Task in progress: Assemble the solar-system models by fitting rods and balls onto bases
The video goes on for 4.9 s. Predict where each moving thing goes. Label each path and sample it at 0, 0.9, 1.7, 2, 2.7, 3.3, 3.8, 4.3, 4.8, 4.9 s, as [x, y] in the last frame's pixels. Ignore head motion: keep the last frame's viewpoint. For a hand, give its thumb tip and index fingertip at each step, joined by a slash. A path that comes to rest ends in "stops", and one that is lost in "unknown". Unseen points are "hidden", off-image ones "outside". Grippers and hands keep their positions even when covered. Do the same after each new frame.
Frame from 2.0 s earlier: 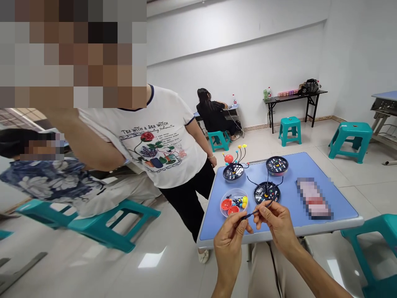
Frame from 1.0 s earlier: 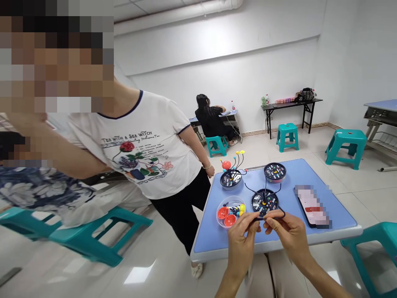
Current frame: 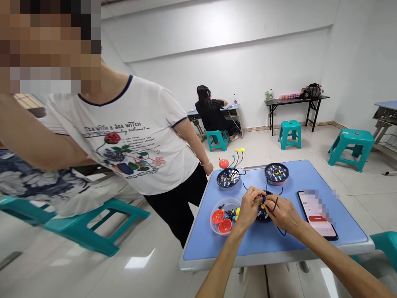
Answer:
black bent rod: [272, 202] [270, 211] [253, 201] [251, 206] [254, 209] [267, 196] [267, 191] [266, 186] stops
left hand: [262, 196]/[268, 195] [260, 204]/[265, 194] [262, 197]/[262, 196] [262, 199]/[261, 197] [263, 206]/[256, 200] [263, 235]/[256, 225] [215, 227]/[221, 221] [217, 222]/[219, 208] [215, 226]/[219, 217] [214, 228]/[218, 220]
right hand: [268, 205]/[264, 208] [266, 207]/[257, 209] [266, 195]/[258, 195] [265, 195]/[259, 200] [268, 199]/[268, 208] [271, 195]/[273, 203] [275, 192]/[269, 191] [253, 239]/[250, 246] [236, 225]/[229, 230] [234, 222]/[228, 226]

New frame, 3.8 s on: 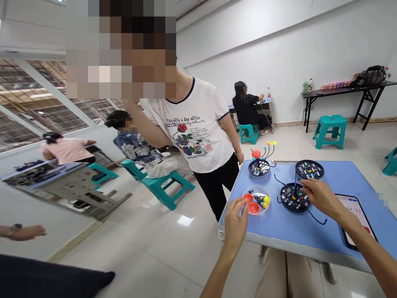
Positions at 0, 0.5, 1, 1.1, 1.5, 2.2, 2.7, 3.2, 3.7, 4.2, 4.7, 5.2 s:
black bent rod: hidden hidden hidden hidden hidden hidden hidden hidden [249, 195] [248, 201] [257, 204] [268, 200]
short black connector: hidden hidden hidden hidden hidden [246, 195] [251, 196] [245, 194] [240, 194] [242, 198] [250, 199] [258, 202]
left hand: [246, 204]/[250, 201] [246, 202]/[248, 191] [245, 205]/[248, 199] [244, 206]/[247, 200] [246, 206]/[247, 201] [243, 202]/[246, 194] [249, 196]/[256, 192] [242, 194]/[246, 193] [239, 196]/[240, 199] [241, 200]/[244, 197] [253, 201]/[256, 204] [262, 205]/[260, 202]
right hand: [305, 187]/[298, 185] [279, 223]/[275, 228] [263, 208]/[256, 211] [261, 205]/[255, 208] [253, 200]/[251, 202] [259, 194]/[256, 194] [257, 193]/[254, 196] unknown

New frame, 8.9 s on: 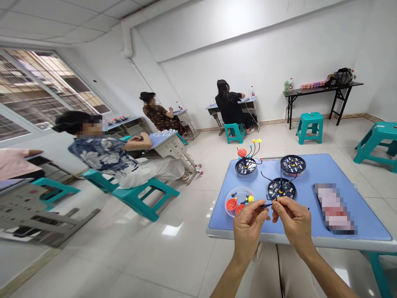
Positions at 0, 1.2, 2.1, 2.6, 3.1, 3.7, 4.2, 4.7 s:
black bent rod: [274, 203] [286, 178] [285, 177] [283, 181] [290, 178] hidden hidden hidden
short black connector: [266, 206] [281, 180] [280, 177] [279, 181] [278, 178] hidden hidden hidden
left hand: [267, 209]/[266, 202] [284, 184]/[288, 177] [280, 181]/[284, 178] [280, 184]/[284, 184] [275, 182]/[279, 178] [230, 205]/[232, 199] [233, 207]/[235, 202] [227, 201]/[231, 196]
right hand: [274, 202]/[272, 210] [285, 178]/[286, 181] [285, 178]/[284, 181] [287, 182]/[282, 185] [292, 179]/[290, 178] [245, 197]/[243, 202] [237, 201]/[237, 204] [239, 186]/[238, 190]

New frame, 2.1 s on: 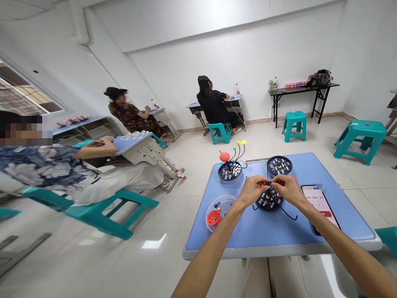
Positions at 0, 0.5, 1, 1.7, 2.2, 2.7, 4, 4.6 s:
black bent rod: hidden hidden hidden hidden hidden [218, 197] [231, 186] [221, 224]
short black connector: hidden hidden hidden hidden hidden [212, 209] [208, 203] [217, 226]
left hand: [268, 187]/[272, 183] [268, 190]/[272, 191] [263, 190]/[267, 185] [212, 220]/[214, 213] [216, 222]/[219, 216] [209, 217]/[214, 210] [204, 205]/[210, 205] [219, 232]/[224, 220]
right hand: [273, 184]/[272, 187] [275, 188]/[270, 192] [280, 185]/[278, 184] [230, 209]/[228, 214] [221, 215]/[221, 218] [222, 198]/[221, 202] [227, 195]/[228, 189] [214, 229]/[225, 226]

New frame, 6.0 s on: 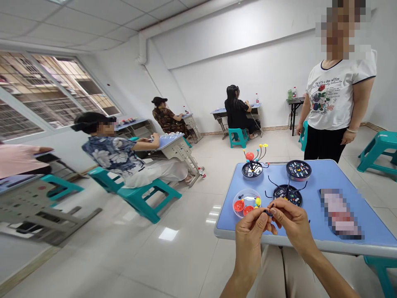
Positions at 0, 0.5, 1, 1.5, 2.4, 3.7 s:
black bent rod: [272, 211] [273, 208] [276, 207] [276, 216] [289, 207] [293, 172]
short black connector: [267, 212] [261, 209] [263, 206] [269, 215] [278, 209] [290, 181]
left hand: [267, 212]/[272, 213] [261, 210]/[260, 208] [261, 207]/[263, 204] [273, 216]/[277, 221] [277, 209]/[277, 204] [283, 182]/[281, 174]
right hand: [271, 208]/[268, 214] [277, 202]/[276, 209] [276, 206]/[274, 215] [275, 216]/[277, 226] [290, 207]/[287, 217] [290, 174]/[293, 177]

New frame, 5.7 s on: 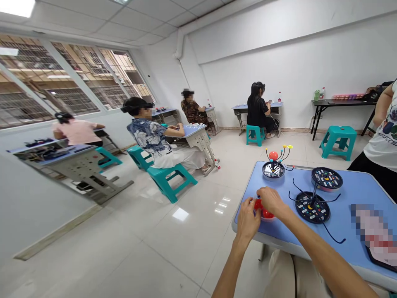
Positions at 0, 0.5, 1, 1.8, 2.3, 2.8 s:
black bent rod: hidden hidden hidden [271, 173] [288, 189] [301, 209]
short black connector: hidden hidden hidden hidden [267, 190] [285, 221]
left hand: [257, 207]/[258, 199] [257, 205]/[258, 197] [267, 200]/[269, 204] [270, 198]/[269, 201] [269, 192]/[271, 192] [284, 228]/[285, 221]
right hand: [263, 198]/[259, 199] [267, 194]/[264, 196] [263, 197]/[263, 190] [273, 177]/[270, 180] [290, 177]/[287, 181] [304, 210]/[299, 205]

